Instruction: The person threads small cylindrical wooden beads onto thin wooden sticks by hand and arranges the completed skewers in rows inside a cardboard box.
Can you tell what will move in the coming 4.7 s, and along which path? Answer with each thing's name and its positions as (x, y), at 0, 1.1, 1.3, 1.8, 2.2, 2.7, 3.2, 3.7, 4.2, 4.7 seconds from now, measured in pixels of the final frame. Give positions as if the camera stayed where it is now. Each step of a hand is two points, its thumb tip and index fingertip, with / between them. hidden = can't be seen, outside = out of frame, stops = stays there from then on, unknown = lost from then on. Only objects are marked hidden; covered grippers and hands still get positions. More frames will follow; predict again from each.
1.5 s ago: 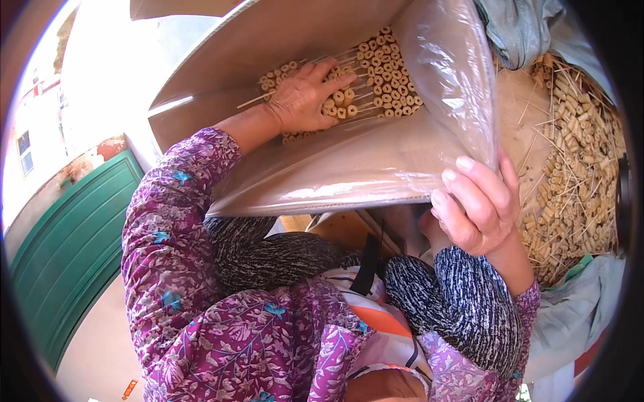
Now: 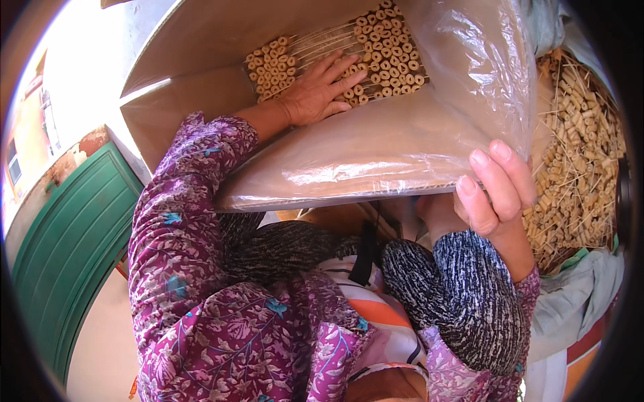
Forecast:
plastic-lined cardboard box: (337, 100) (315, 41) stops
bunch of beaded skewers: hidden hidden hidden (485, 205) (491, 196) (494, 128) (470, 111) (472, 120) (486, 124) (472, 103)
left hand: (347, 105)/(366, 76) (318, 45)/(322, 37) (330, 22)/(330, 6) (472, 221)/(495, 211) (463, 162)/(466, 153) (507, 141)/(501, 126) (477, 104)/(476, 99) (474, 95)/(479, 105) (494, 110)/(494, 113) (484, 101)/(480, 93)
right hand: (454, 175)/(461, 180) (540, 165)/(553, 160) (545, 175)/(558, 166) (470, 220)/(479, 210) (496, 204)/(500, 193) (494, 153)/(504, 140) (489, 159)/(492, 154) (499, 176)/(501, 175) (473, 162)/(473, 166) (505, 199)/(503, 191)

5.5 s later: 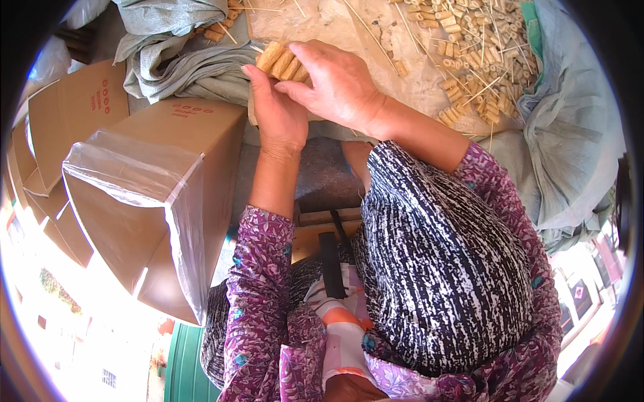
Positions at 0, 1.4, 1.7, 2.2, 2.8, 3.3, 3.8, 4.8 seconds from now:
bunch of beaded skewers: (285, 65) (250, 91) (240, 78) (242, 87) (263, 91) (284, 93) (286, 97) (285, 99)
left hand: (250, 64)/(279, 42) (227, 91)/(240, 65) (219, 81)/(227, 54) (229, 79)/(237, 59) (213, 94)/(266, 59) (255, 82)/(278, 66) (253, 88)/(283, 79) (244, 109)/(283, 80)
right hand: (286, 85)/(293, 48) (465, 81)/(465, 74) (264, 70)/(266, 64) (255, 104)/(261, 86) (451, 95)/(452, 83) (347, 89)/(325, 71) (289, 153)/(265, 148) (291, 129)/(268, 125)

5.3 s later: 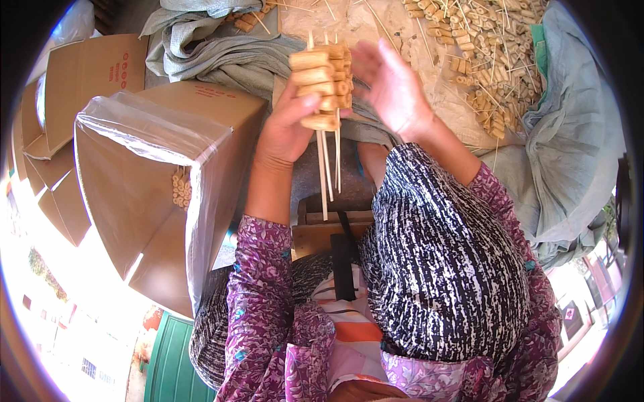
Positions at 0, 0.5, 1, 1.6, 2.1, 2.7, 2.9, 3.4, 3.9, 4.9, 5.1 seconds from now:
plastic-lined cardboard box: (168, 188) (168, 188) (168, 188) (168, 188) (185, 200) (186, 207) (185, 209) (184, 212) (181, 213) (199, 184) (199, 184)
bunch of beaded skewers: (321, 86) (366, 84) (365, 92) (164, 216) (165, 171) (174, 170) (175, 170) (176, 173) (176, 170) (177, 162) (173, 169)
left hand: (325, 96)/(330, 58) (385, 113)/(335, 49) (384, 136)/(321, 42) (165, 241)/(148, 184) (180, 173)/(173, 145) (190, 174)/(177, 148) (196, 175)/(177, 150) (194, 171)/(174, 152) (186, 168)/(174, 154) (183, 165)/(179, 149) (180, 173)/(175, 158)
right hand: (381, 42)/(352, 42) (387, 62)/(347, 60) (369, 57)/(332, 57) (232, 166)/(189, 130) (236, 201)/(210, 214) (242, 195)/(219, 214) (238, 194)/(215, 212) (237, 192)/(214, 211) (237, 194)/(217, 209) (182, 119)/(180, 115) (177, 112)/(170, 119)

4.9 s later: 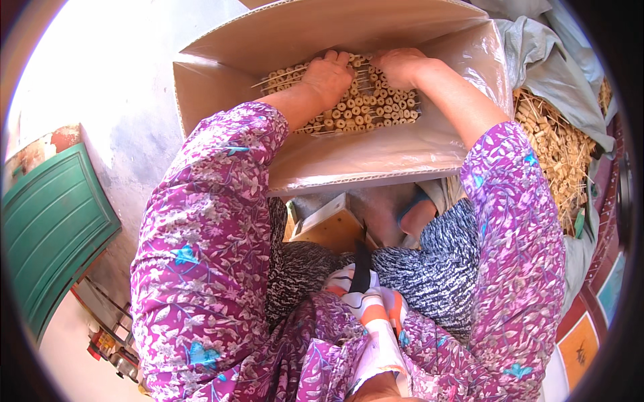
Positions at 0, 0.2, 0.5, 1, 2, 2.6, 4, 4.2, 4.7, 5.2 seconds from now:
plastic-lined cardboard box: (342, 100) (342, 100) (342, 100) (342, 100) (342, 100) (357, 105) (352, 114) (356, 113) (352, 108) (346, 111)
left hand: (334, 81)/(344, 73) (333, 82)/(342, 72) (335, 88)/(344, 74) (334, 86)/(344, 77) (331, 79)/(348, 59) (332, 79)/(345, 57) (351, 95)/(358, 59) (354, 97)/(361, 59) (320, 79)/(323, 60) (300, 84)/(320, 68)
right hand: (391, 73)/(380, 67) (396, 68)/(370, 58) (397, 68)/(371, 53) (386, 60)/(368, 50) (430, 42)/(419, 27) (485, 88)/(491, 76) (500, 90)/(503, 76) (497, 88)/(500, 74) (489, 92)/(479, 76) (491, 93)/(478, 75)

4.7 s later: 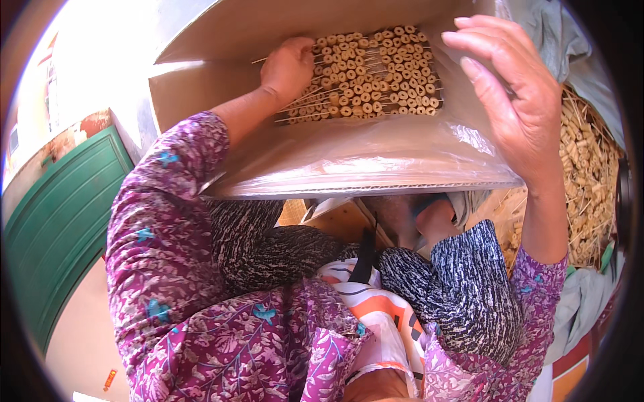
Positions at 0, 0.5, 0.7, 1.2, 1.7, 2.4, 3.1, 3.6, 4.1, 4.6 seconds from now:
left hand: (314, 63)/(318, 44) (299, 69)/(320, 51) (300, 70)/(316, 54) (294, 72)/(313, 54) (298, 69)/(322, 52) (301, 59)/(314, 45) (306, 59)/(310, 51) (320, 52)/(317, 48) (319, 56)/(322, 48) (327, 68)/(329, 49)
right hand: (476, 61)/(455, 39) (483, 62)/(458, 38) (482, 61)/(456, 38) (486, 66)/(462, 43) (489, 64)/(465, 44) (481, 63)/(458, 45) (482, 67)/(461, 51) (482, 64)/(458, 47) (462, 50)/(452, 37) (475, 61)/(467, 49)

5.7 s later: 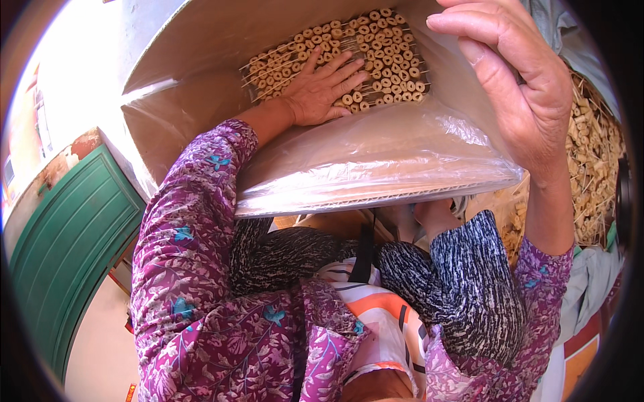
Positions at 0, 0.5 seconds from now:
left hand: (349, 111)/(367, 72) (361, 96)/(371, 70)

